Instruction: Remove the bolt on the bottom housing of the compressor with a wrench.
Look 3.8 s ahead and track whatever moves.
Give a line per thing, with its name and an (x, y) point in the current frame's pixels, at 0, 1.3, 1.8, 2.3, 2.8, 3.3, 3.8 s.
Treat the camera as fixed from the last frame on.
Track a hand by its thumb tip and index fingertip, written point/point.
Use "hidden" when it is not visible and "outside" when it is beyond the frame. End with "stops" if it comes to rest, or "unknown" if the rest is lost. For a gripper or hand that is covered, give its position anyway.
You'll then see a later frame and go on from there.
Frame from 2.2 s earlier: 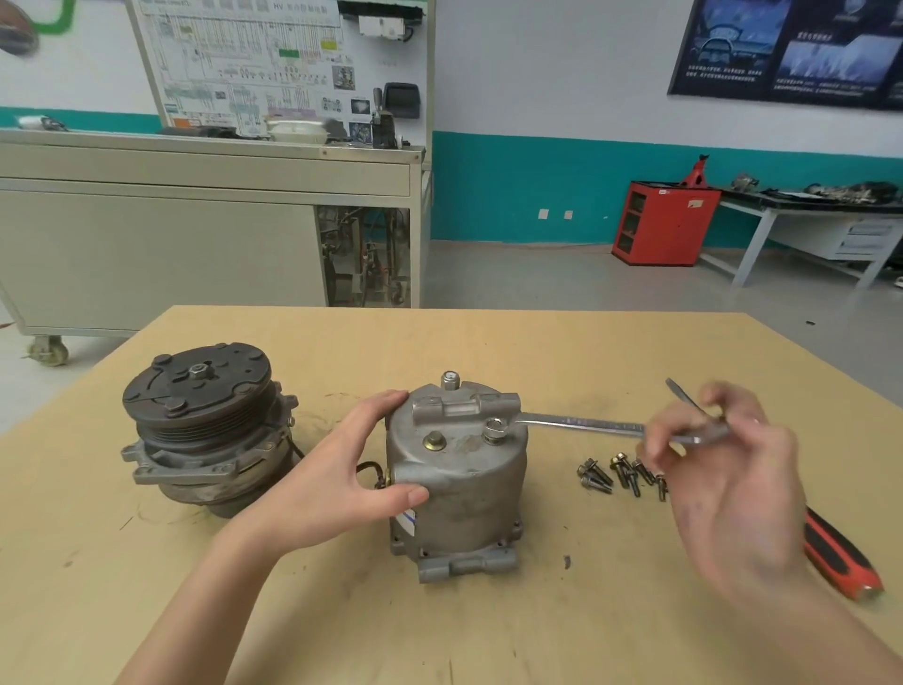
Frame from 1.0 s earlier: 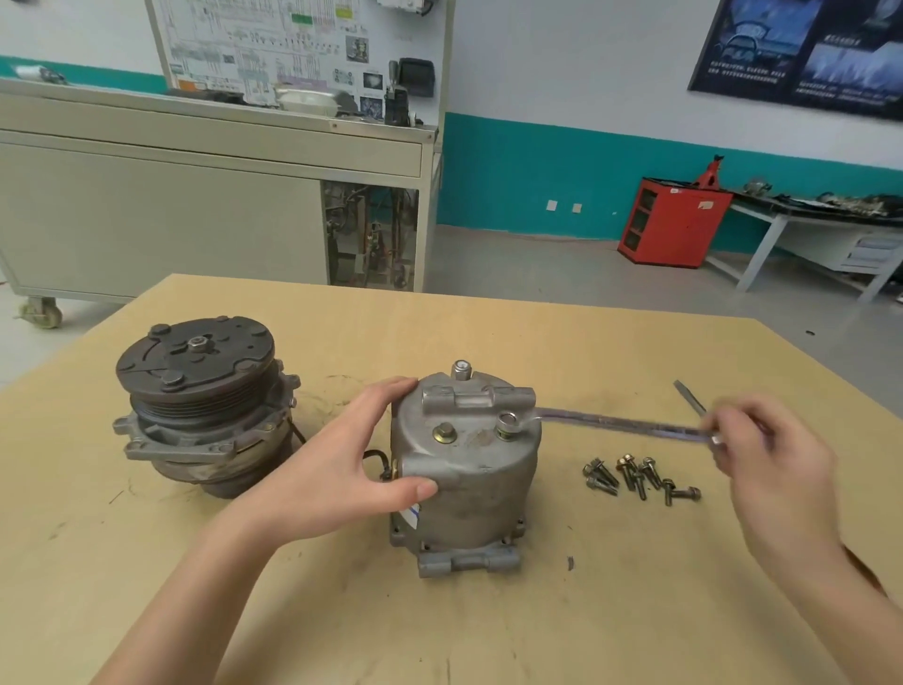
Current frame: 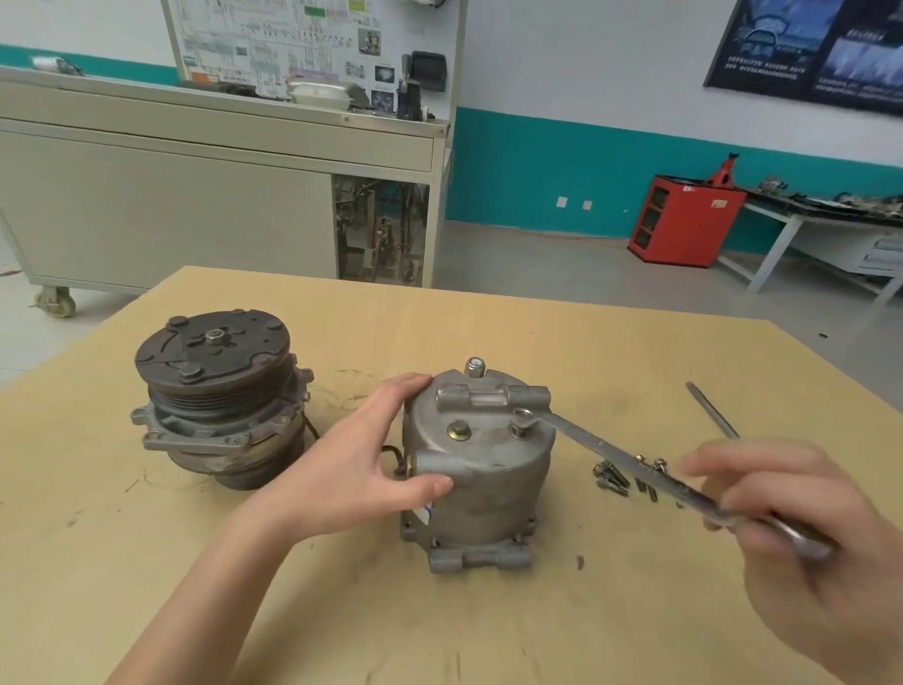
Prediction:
silver double-ended ring wrench: (649, 476) (645, 405) (430, 373) (616, 487) (608, 393) (649, 351) (648, 358)
brass-colored flange bolt: (522, 422) (523, 422) (517, 424) (531, 434) (520, 421) (524, 425) (569, 367)
right hand: (714, 519)/(683, 540) (727, 353)/(723, 367) (331, 329)/(326, 329) (607, 514)/(610, 552) (632, 354)/(610, 381) (583, 329)/(581, 336) (564, 356)/(562, 355)

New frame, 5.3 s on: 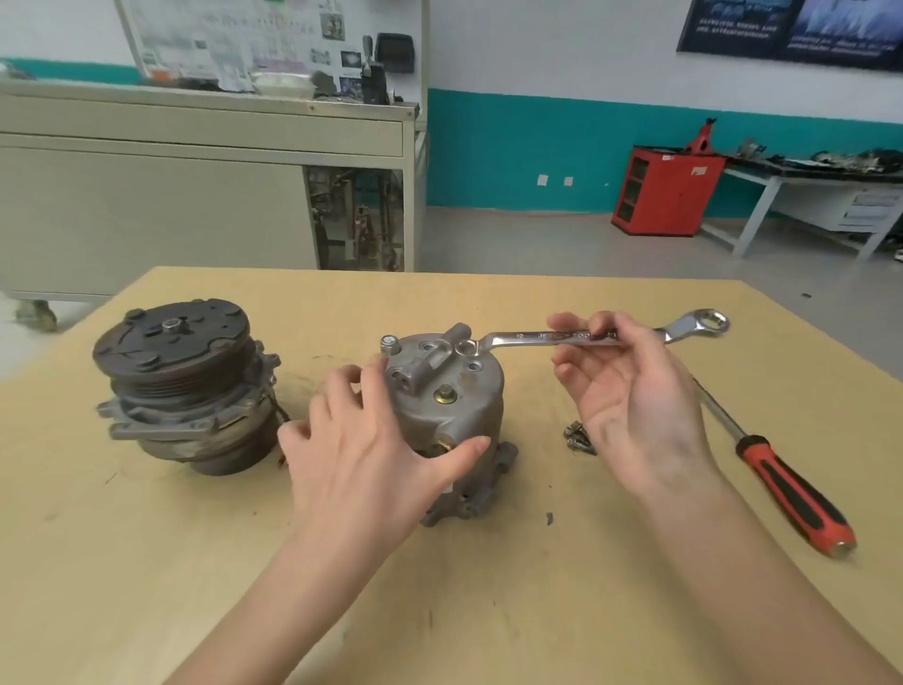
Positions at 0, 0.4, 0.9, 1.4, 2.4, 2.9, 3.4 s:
silver double-ended ring wrench: (590, 338) (577, 377) (534, 357) (468, 321) (573, 426) (440, 321) (445, 417)
left hand: (488, 437)/(381, 346) (475, 438)/(401, 328) (483, 438)/(426, 350) (487, 438)/(422, 341) (435, 430)/(386, 327) (433, 424)/(383, 325) (434, 428)/(397, 333)
right hand: (606, 315)/(601, 334) (584, 354)/(577, 380) (547, 335)/(545, 350) (451, 272)/(458, 273) (643, 420)/(626, 451) (402, 269)/(413, 264) (430, 482)/(464, 483)

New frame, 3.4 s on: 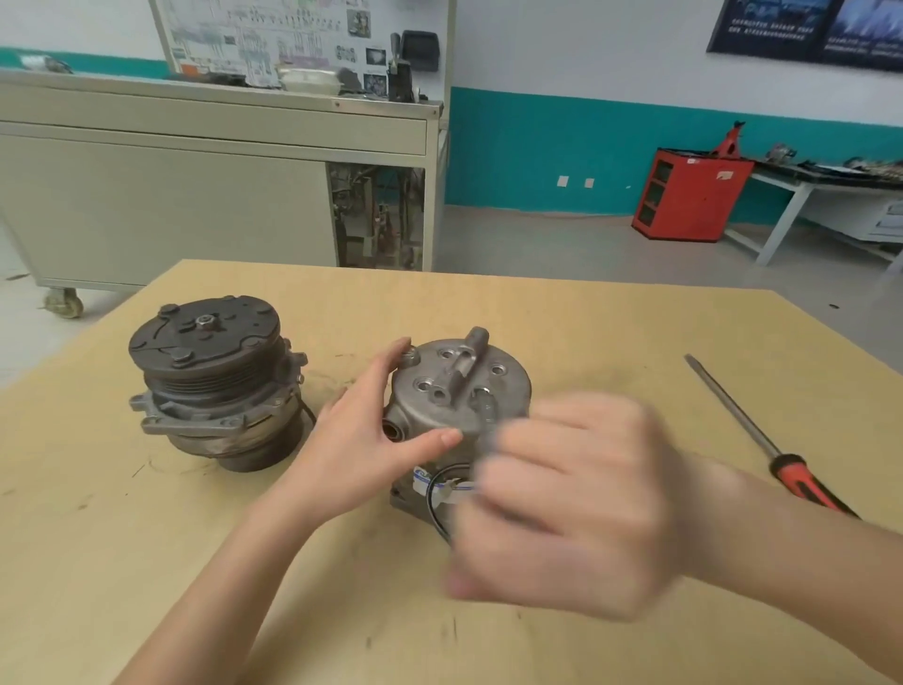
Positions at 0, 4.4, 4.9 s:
silver double-ended ring wrench: (487, 431) hidden (451, 326)

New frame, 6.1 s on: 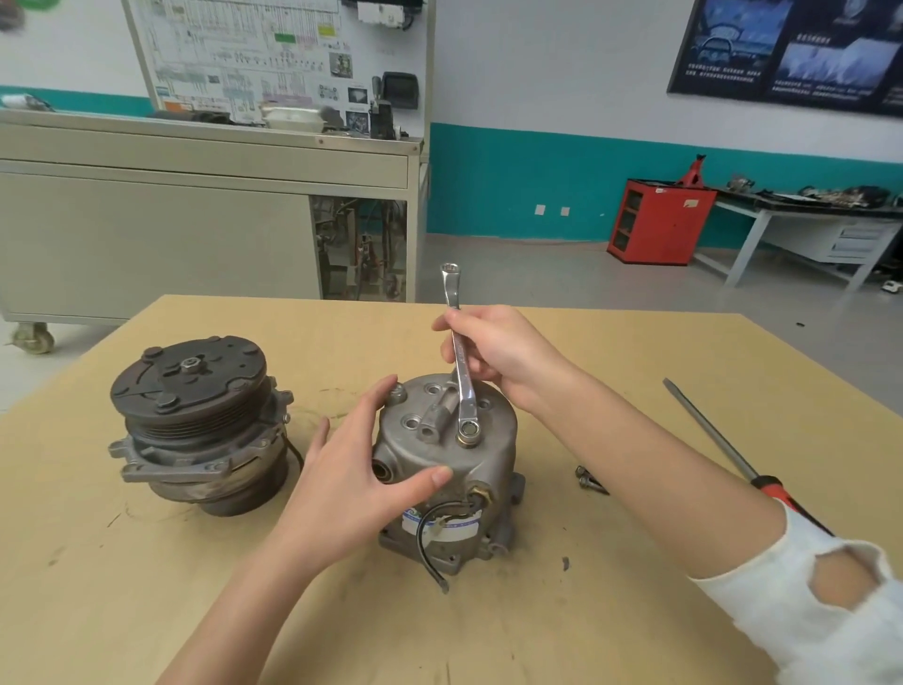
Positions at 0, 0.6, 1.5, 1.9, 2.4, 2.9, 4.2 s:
silver double-ended ring wrench: (460, 354) (492, 348) (487, 397) (622, 313) (511, 406) (610, 370) (620, 500)
brass-colored flange bolt: (468, 432) (468, 436) (469, 435) (474, 433) (475, 433) (549, 390) hidden
right hand: (448, 313)/(434, 330) (456, 376)/(479, 385) (463, 423)/(469, 432) (623, 249)/(556, 323) (474, 443)/(470, 414) (550, 384)/(558, 385) (594, 443)/(597, 472)

